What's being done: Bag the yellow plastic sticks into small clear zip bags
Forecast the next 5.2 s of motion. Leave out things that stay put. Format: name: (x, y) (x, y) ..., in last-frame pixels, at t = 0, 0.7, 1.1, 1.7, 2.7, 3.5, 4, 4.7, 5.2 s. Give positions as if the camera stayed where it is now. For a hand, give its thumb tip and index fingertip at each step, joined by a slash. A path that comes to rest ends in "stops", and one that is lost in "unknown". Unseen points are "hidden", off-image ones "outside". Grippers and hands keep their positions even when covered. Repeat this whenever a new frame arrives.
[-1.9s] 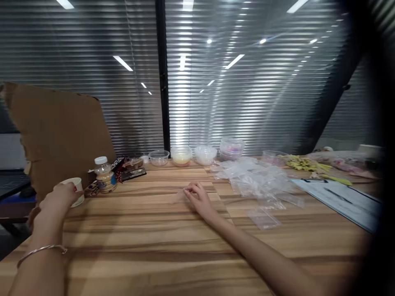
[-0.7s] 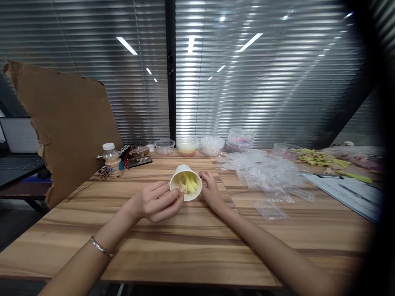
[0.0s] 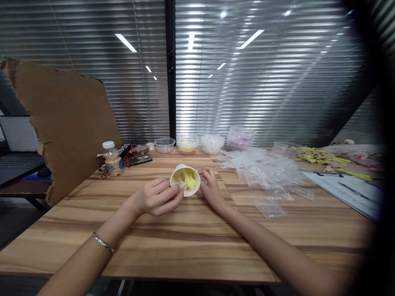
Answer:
white paper cup: (185, 180) (168, 172) (171, 172) (171, 172) (168, 175) (170, 167) (198, 166) (213, 165) (213, 165)
bunch of yellow plastic sticks: (188, 181) (170, 170) (169, 164) (184, 174) (182, 183) stops
left hand: (175, 193)/(181, 194) (168, 179)/(172, 177) (169, 173)/(171, 166) (172, 179)/(180, 172) (170, 185)/(175, 185) (166, 176)/(172, 174) (179, 186)/(184, 179) (182, 181)/(180, 178) (183, 188)/(186, 184)
right hand: (198, 177)/(196, 177) (198, 176)/(200, 171) (194, 180)/(195, 173) (201, 176)/(197, 169) (204, 182)/(198, 171) (198, 184)/(194, 170) (201, 177)/(206, 162) (198, 182)/(193, 169) (192, 187)/(191, 186)

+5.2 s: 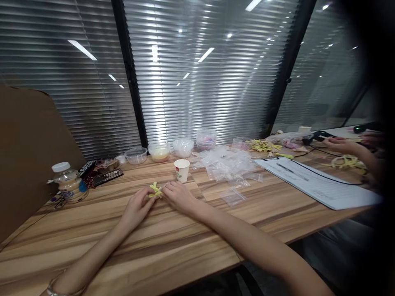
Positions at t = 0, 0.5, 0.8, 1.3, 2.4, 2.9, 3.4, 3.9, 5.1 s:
left hand: (156, 198)/(158, 193) (151, 199)/(158, 198) (152, 200)/(157, 199) (156, 202)/(159, 200) (155, 202)/(159, 202) (156, 202)/(159, 201) (152, 200)/(159, 198) stops
right hand: (165, 195)/(164, 194) (161, 198)/(159, 198) (159, 198)/(159, 198) (159, 199)/(161, 199) (159, 201)/(159, 200) (159, 201)/(159, 200) (160, 195)/(160, 200) (161, 192)/(161, 199) (167, 199)/(163, 196)

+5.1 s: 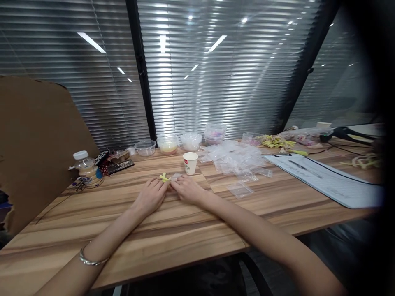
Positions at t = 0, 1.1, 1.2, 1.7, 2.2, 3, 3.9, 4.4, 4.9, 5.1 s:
bunch of yellow plastic sticks: (164, 178) (165, 180) (166, 181) (165, 181) (166, 182) (167, 182) (164, 186) stops
yellow plastic stick: hidden hidden hidden hidden hidden (163, 181) (163, 188) stops

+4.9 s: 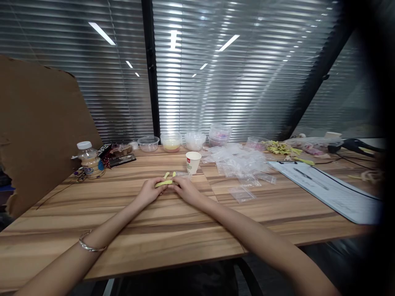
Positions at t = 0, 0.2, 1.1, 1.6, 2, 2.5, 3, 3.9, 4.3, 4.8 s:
bunch of yellow plastic sticks: (165, 183) (166, 183) (167, 179) (163, 177) (155, 176) (157, 177) (160, 180) (169, 184) (173, 180) (173, 180)
yellow plastic stick: (164, 183) (165, 184) (162, 178) (158, 173) (148, 173) (152, 180) (156, 184) (153, 181) (149, 179) (157, 180)
left hand: (168, 186)/(169, 185) (166, 187)/(171, 185) (168, 179)/(170, 185) (166, 177)/(169, 181) (155, 172)/(157, 174) (161, 176)/(164, 175) (165, 180)/(165, 177) (160, 173)/(163, 173) (151, 173)/(156, 174) (160, 176)/(162, 175)
right hand: (171, 185)/(168, 184) (171, 185)/(166, 184) (175, 176)/(174, 173) (174, 178)/(171, 175) (169, 186)/(164, 187) (176, 174)/(176, 171) (170, 180)/(167, 183) (175, 175)/(175, 176) (185, 167)/(185, 166) (185, 174)/(177, 170)

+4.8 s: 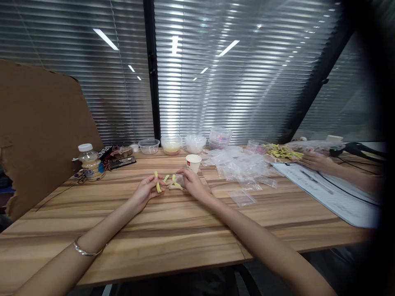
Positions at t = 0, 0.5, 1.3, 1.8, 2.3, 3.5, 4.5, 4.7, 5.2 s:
small clear zip bag: (180, 178) (181, 179) (178, 181) (174, 179) (175, 180) (176, 185) (174, 184) stops
bunch of yellow plastic sticks: (173, 183) (172, 181) (165, 177) (158, 175) stops
yellow plastic stick: (157, 183) (169, 185) (169, 185) (172, 189) (174, 193) (165, 181) (173, 187) stops
left hand: (160, 178)/(163, 178) (171, 190)/(174, 189) (168, 190)/(172, 187) (171, 194)/(175, 191) (173, 192)/(177, 191) (161, 177)/(158, 173) (169, 188)/(170, 184) (169, 189)/(171, 185) (168, 189)/(170, 188)
right hand: (185, 177)/(177, 173) (185, 185)/(182, 178) (183, 173)/(182, 167) (175, 182)/(172, 170) (176, 181)/(173, 168) (173, 193)/(170, 173) (171, 193)/(168, 172) stops

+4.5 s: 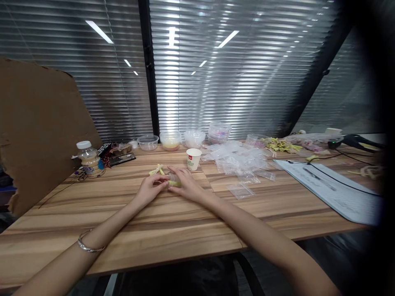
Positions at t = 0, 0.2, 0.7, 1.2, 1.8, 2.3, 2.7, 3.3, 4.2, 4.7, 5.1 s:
small clear zip bag: (173, 179) (173, 180) (171, 182) (171, 181) (172, 182) (171, 182) (171, 183) (175, 185) stops
left hand: (169, 183)/(170, 180) (169, 184)/(171, 181) (167, 184)/(169, 183) (163, 177)/(163, 177) (166, 181)/(167, 180) stops
right hand: (170, 188)/(167, 167) (171, 189)/(167, 168) (170, 190)/(167, 169) (170, 189)/(169, 167) (169, 191)/(169, 167) (168, 193)/(166, 168) (169, 190)/(168, 167) (174, 176)/(172, 166) (176, 176)/(173, 173) stops

